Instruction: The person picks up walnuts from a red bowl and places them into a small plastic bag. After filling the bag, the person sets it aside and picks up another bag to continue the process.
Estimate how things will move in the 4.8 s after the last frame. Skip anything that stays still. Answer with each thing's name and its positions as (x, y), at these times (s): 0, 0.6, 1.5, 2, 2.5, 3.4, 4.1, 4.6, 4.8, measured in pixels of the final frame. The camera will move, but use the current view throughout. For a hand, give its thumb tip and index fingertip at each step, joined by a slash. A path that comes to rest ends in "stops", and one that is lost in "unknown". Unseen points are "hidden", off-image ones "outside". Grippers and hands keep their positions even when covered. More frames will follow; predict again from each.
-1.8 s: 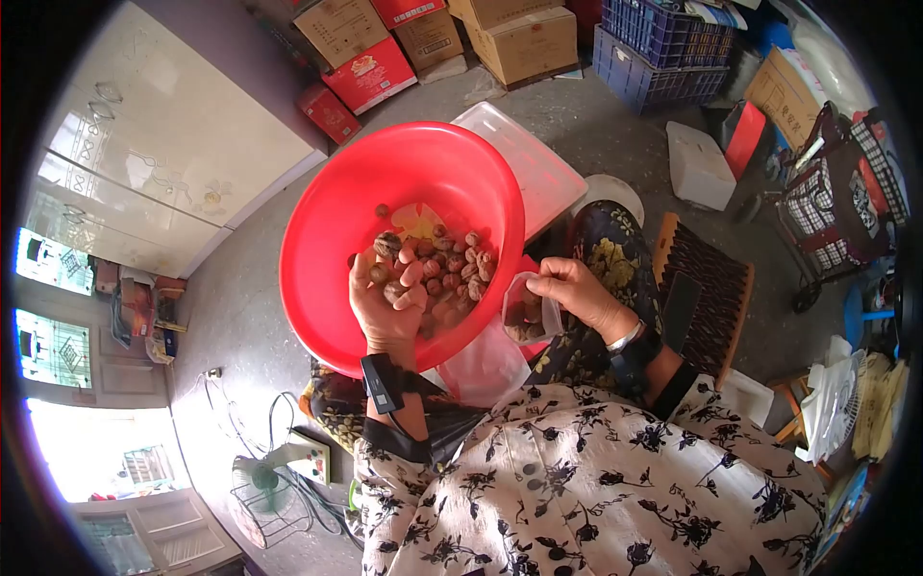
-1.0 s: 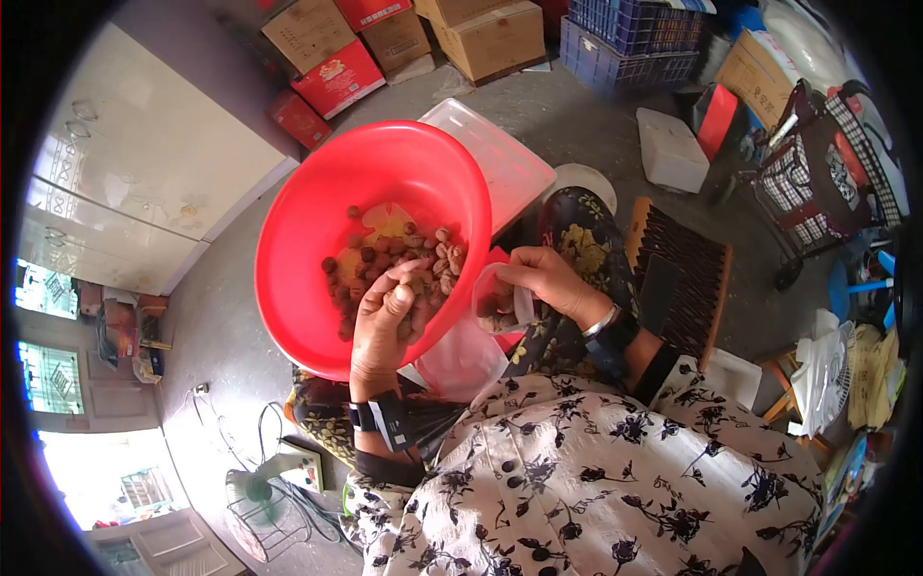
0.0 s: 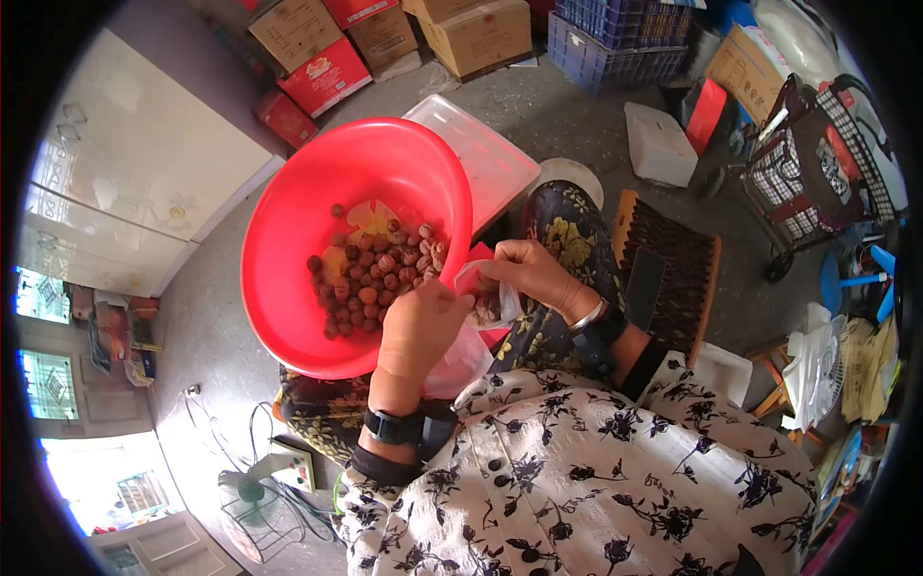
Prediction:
small clear plastic bag: (487, 300) (477, 304) (478, 300) (477, 299) (478, 299) (471, 321) (458, 339) stops
left hand: (466, 299)/(449, 300) (444, 300)/(439, 302) (441, 284)/(440, 284) (449, 284)/(444, 262) (448, 288)/(443, 275) (442, 318)/(438, 316) (425, 354)/(432, 324) (437, 356)/(437, 345) (432, 354)/(431, 351)
right hand: (481, 267)/(496, 279) (488, 287)/(504, 296) (488, 267)/(504, 277) (487, 265)/(505, 275) (487, 265)/(502, 276) (479, 293)/(488, 293) (467, 309)/(476, 309) (491, 350)/(484, 317) (495, 341)/(492, 318)

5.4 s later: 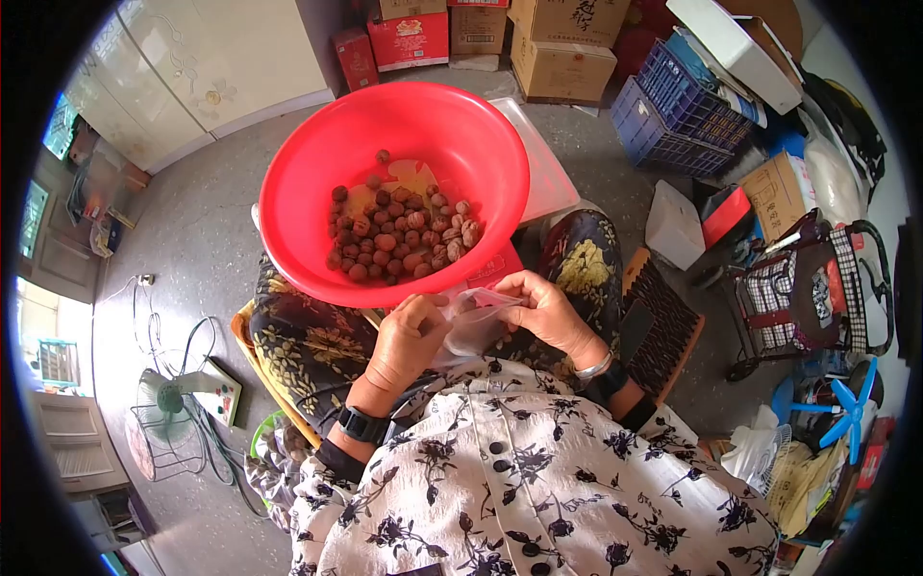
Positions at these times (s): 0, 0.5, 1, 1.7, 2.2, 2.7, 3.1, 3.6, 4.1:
left hand: (446, 324)/(440, 314) (451, 324)/(436, 323) (459, 338)/(465, 314) (457, 340)/(467, 326) (451, 324)/(453, 317) (456, 337)/(456, 317) (457, 336)/(462, 321) (464, 328)/(463, 324) (465, 329)/(465, 324)

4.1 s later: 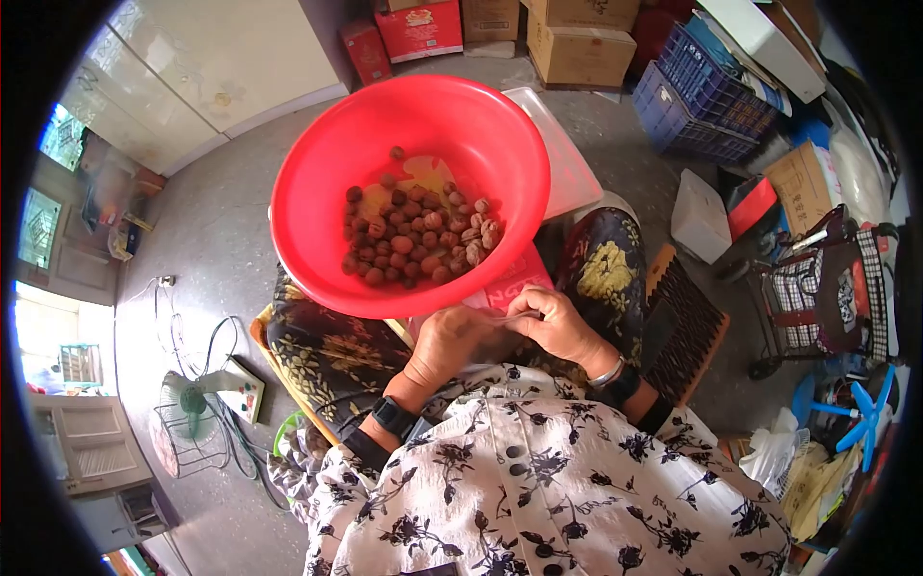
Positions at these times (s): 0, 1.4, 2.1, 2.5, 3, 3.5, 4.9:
small clear plastic bag: (495, 337) (255, 501) (304, 511) (303, 512) (308, 514) (312, 513) hidden
left hand: (487, 330)/(486, 326) (235, 507)/(237, 510) (307, 520)/(306, 519) (325, 522)/(324, 525) (314, 526)/(302, 528) (321, 522)/(325, 524) (360, 364)/(357, 353)
right hand: (511, 323)/(515, 318) (524, 302)/(526, 302) (529, 300)/(531, 300) (529, 302)/(532, 303) (531, 303)/(533, 303) (530, 303)/(532, 304) (510, 326)/(514, 322)

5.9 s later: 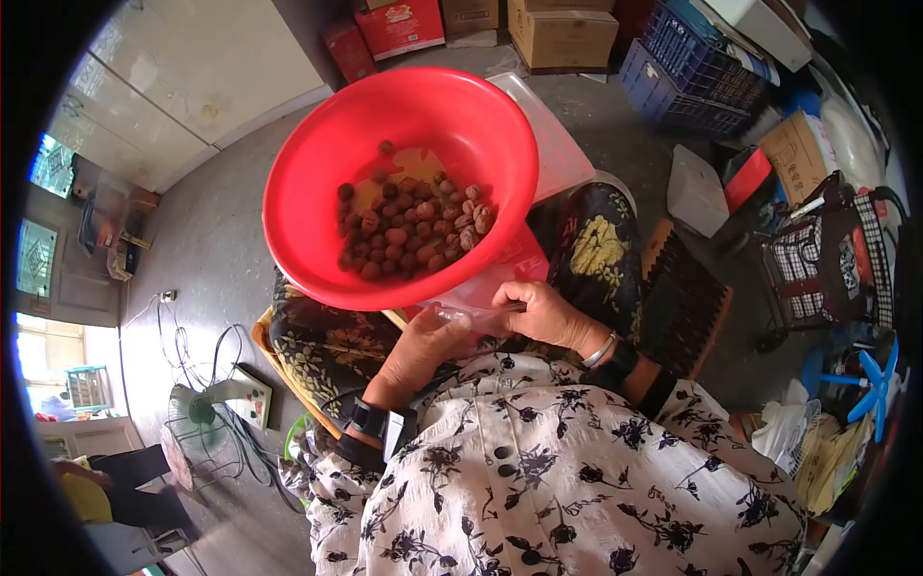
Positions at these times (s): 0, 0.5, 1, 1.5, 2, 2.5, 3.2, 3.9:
small clear plastic bag: (473, 320) (481, 319) (472, 323) (479, 324) (482, 314) (493, 309) stops
handful of walnuts: hidden hidden hidden hidden hidden (386, 250) (394, 254) (432, 248)
left hand: (465, 314)/(475, 313) (471, 325)/(473, 312) (451, 333)/(446, 332) (470, 328)/(472, 334) (462, 341)/(458, 345) (391, 237)/(385, 217) (403, 257)/(393, 250) (430, 227)/(435, 229)
right hand: (494, 322)/(498, 313) (492, 318)/(493, 323) (494, 315)/(497, 314) (489, 316)/(499, 316) (508, 302)/(514, 303) (514, 293)/(524, 294) (510, 293)/(521, 295) (510, 292)/(517, 297)

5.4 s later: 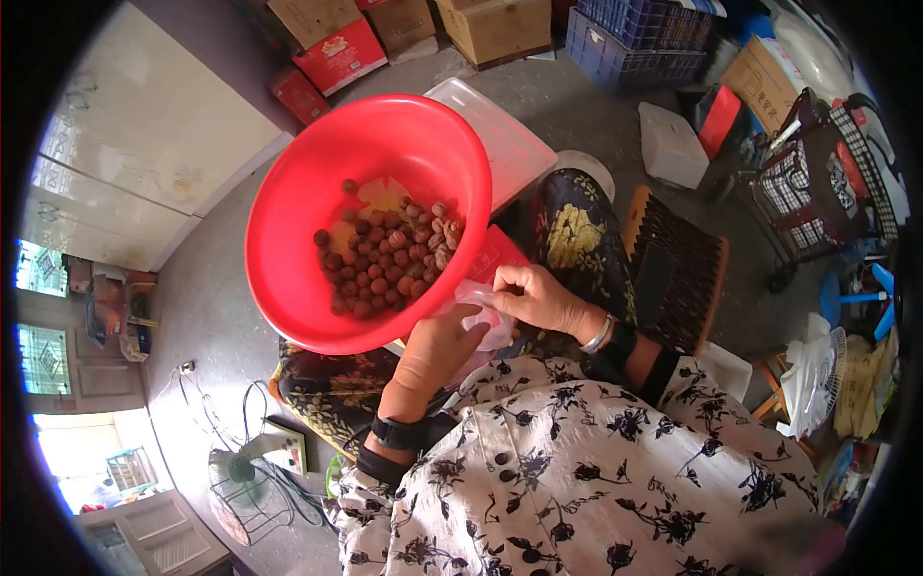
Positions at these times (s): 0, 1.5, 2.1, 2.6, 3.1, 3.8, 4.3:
handful of walnuts: hidden hidden (370, 304) (353, 274) (395, 301) (474, 317) (464, 317)
left hand: (480, 335)/(477, 315) (352, 284)/(351, 266) (375, 320)/(372, 304) (354, 279)/(356, 261) (388, 315)/(394, 290) (481, 324)/(476, 314) (475, 332)/(482, 304)

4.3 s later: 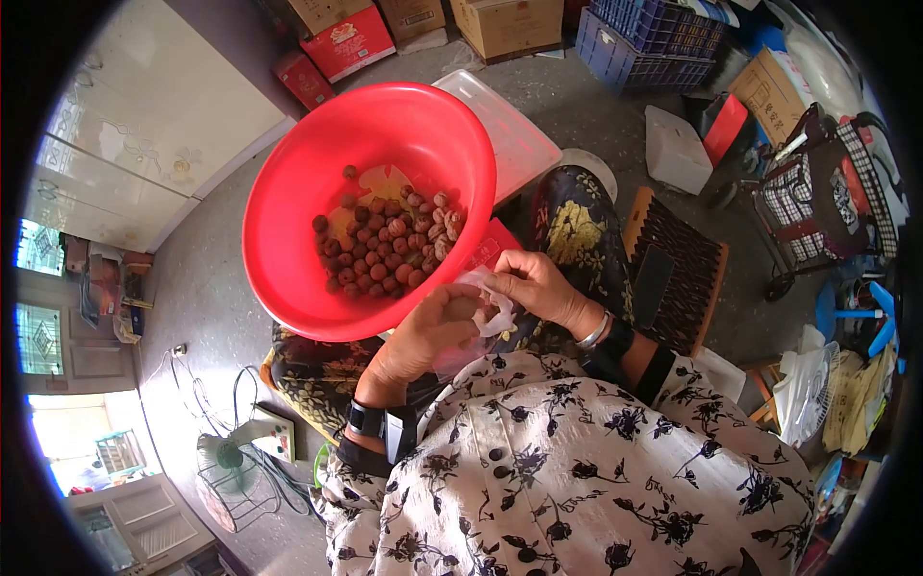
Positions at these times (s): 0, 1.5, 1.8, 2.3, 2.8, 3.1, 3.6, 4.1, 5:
handful of walnuts: hidden (402, 273) (408, 275) (408, 271) (358, 259) (356, 258) (383, 276) (455, 302) (437, 307)
left hand: (472, 324)/(480, 296) (397, 285)/(399, 256) (408, 291)/(405, 273) (413, 296)/(412, 285) (359, 229)/(382, 243) (340, 228)/(371, 228) (375, 260)/(390, 252) (458, 311)/(463, 280) (432, 316)/(447, 282)

